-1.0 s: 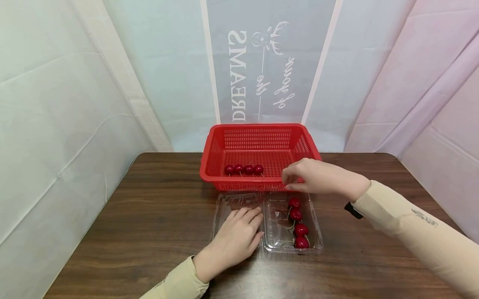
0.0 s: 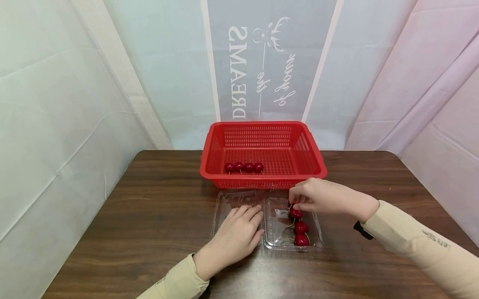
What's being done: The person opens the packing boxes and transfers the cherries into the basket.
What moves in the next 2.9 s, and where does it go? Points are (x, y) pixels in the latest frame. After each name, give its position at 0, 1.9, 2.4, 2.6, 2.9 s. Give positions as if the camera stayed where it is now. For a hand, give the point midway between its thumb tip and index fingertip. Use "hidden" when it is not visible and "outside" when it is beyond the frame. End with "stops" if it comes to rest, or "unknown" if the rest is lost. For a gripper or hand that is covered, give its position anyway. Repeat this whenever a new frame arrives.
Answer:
right hand: (299, 211) (302, 230) stops

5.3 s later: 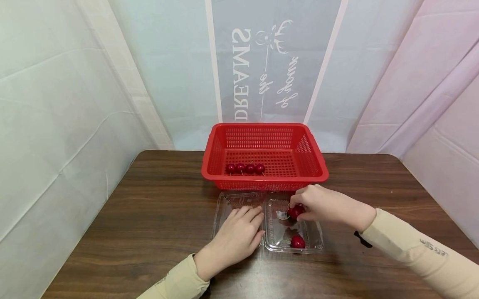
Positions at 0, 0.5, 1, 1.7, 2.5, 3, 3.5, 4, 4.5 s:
red cherry with stem: (299, 211) (300, 203) (300, 194) (300, 181) (296, 171) (292, 165) (287, 160) (283, 157) (277, 156)
right hand: (301, 219) (301, 212) (301, 203) (301, 188) (299, 175) (294, 170) (288, 164) (284, 161) (279, 159)

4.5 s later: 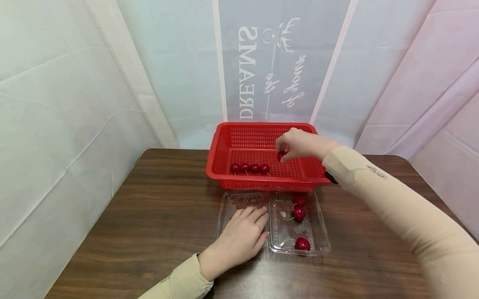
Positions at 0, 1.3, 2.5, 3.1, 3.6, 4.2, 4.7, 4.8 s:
red cherry with stem: (282, 156) (278, 159) (272, 163) stops
right hand: (284, 159) (281, 161) (276, 161) (277, 164) stops

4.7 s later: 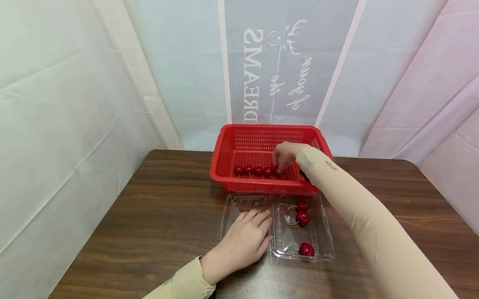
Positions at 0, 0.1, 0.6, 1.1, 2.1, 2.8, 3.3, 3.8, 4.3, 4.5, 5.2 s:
right hand: (280, 169) (280, 169) (280, 168) (280, 157) (290, 155) (301, 165) (306, 171) (311, 182) (310, 197) (309, 203) (306, 212)

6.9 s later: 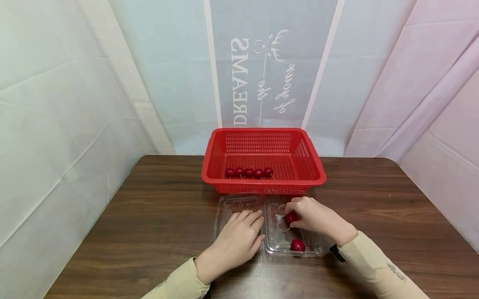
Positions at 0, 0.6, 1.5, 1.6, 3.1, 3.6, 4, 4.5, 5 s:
red cherry with stem: (291, 218) (291, 217) (291, 216) (291, 215) (297, 188) (296, 177) (296, 170) (292, 164) (287, 159)
right hand: (294, 224) (293, 223) (292, 221) (293, 221) (298, 194) (298, 183) (297, 174) (295, 168) (289, 164)

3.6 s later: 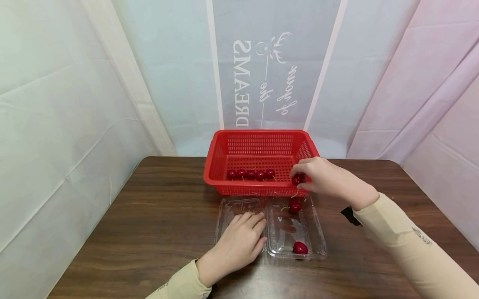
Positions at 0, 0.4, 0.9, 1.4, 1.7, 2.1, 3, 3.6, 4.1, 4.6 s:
red cherry with stem: (299, 179) (298, 172) (294, 166) (290, 161) (286, 160) (282, 160) (278, 160) (277, 163) (278, 167) (278, 172)
right hand: (301, 185) (300, 177) (297, 170) (291, 166) (288, 164) (284, 164) (280, 162) (277, 163) (279, 166) (281, 169)

